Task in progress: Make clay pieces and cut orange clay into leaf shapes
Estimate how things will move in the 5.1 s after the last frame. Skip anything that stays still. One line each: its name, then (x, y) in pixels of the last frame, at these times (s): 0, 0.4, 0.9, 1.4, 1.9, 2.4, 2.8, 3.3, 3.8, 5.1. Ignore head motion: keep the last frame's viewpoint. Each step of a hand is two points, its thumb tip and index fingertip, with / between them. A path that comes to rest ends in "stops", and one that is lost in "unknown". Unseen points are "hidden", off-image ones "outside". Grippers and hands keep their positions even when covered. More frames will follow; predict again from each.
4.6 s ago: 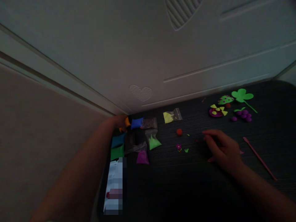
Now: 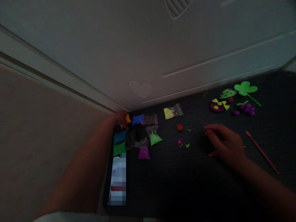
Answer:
clear bag of orange clay: (127, 120) (128, 120) (127, 119) (128, 119) (129, 119) (128, 118) (127, 120) (113, 124) (168, 163) (182, 175)
right hand: (208, 132)/(203, 129) (208, 132)/(203, 129) (208, 132)/(204, 129) (207, 133)/(203, 130) (208, 132)/(203, 129) (207, 133)/(203, 130) (206, 133)/(202, 130) (209, 131)/(203, 127) (198, 158)/(194, 147) (182, 188)/(183, 185)

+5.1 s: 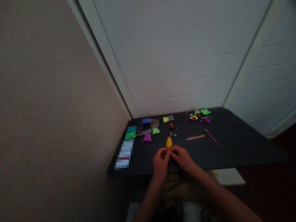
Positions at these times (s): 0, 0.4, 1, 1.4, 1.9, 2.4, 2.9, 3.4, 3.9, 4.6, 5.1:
left hand: (170, 151)/(169, 150) (168, 151)/(169, 152) (167, 151)/(168, 152) (169, 151)/(169, 153) (168, 151)/(170, 155) (167, 152)/(170, 156) (168, 152)/(172, 156) (168, 154)/(171, 159) (168, 152)/(165, 146) (167, 152)/(166, 146) (167, 152)/(168, 146)
right hand: (169, 152)/(170, 153) (169, 154)/(169, 156) (169, 153)/(167, 154) (170, 153)/(169, 156) (170, 153)/(168, 155) (170, 153)/(168, 154) (172, 151)/(170, 152) (174, 148)/(174, 150) (173, 150)/(171, 150) stops

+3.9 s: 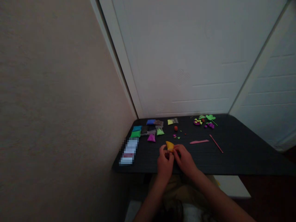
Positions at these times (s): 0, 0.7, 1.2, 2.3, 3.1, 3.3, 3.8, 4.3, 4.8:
clear bag of orange clay: (170, 147) (169, 146) (170, 146) (170, 147) (175, 150) stops
left hand: (171, 153)/(168, 147) (170, 153)/(169, 147) (170, 153)/(171, 147) (171, 154)/(171, 150) (175, 156)/(176, 145) (175, 156)/(174, 145) (174, 154)/(173, 146) (175, 154)/(173, 145) (177, 155)/(175, 146)
right hand: (176, 151)/(174, 151) (174, 152)/(171, 152) (175, 152)/(173, 153) (176, 152)/(174, 152) (177, 147)/(177, 148) (179, 146)/(178, 148) (177, 149)/(176, 151) stops

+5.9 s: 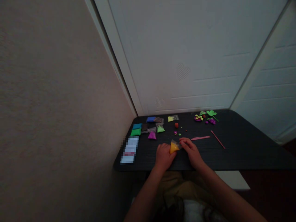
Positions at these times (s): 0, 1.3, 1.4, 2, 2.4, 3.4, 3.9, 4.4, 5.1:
left hand: (175, 152)/(173, 152) (176, 150)/(176, 142) (176, 150)/(176, 143) (174, 145)/(175, 143) (172, 146)/(173, 143) (178, 154)/(178, 151) (173, 149)/(175, 147) (176, 150)/(176, 144) (171, 144)/(174, 144)
right hand: (182, 142)/(180, 145) (174, 151)/(174, 148) (174, 152)/(175, 149) (177, 146)/(175, 150) (175, 149)/(174, 147) (176, 151)/(175, 149) (175, 152)/(172, 145) (178, 148)/(174, 142) (177, 150)/(174, 139)

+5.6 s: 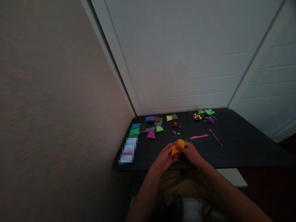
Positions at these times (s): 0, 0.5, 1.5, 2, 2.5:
clear bag of orange clay: (178, 147) (177, 144) (173, 144) (169, 143) (170, 146)
left hand: (173, 145)/(176, 144) (175, 147)/(172, 142) (169, 144)/(169, 141) (165, 143)/(164, 140) (163, 142)/(165, 141)
right hand: (176, 148)/(173, 145) (177, 144)/(174, 140) (179, 142)/(178, 140) (182, 142)/(181, 139) (176, 153)/(176, 141)

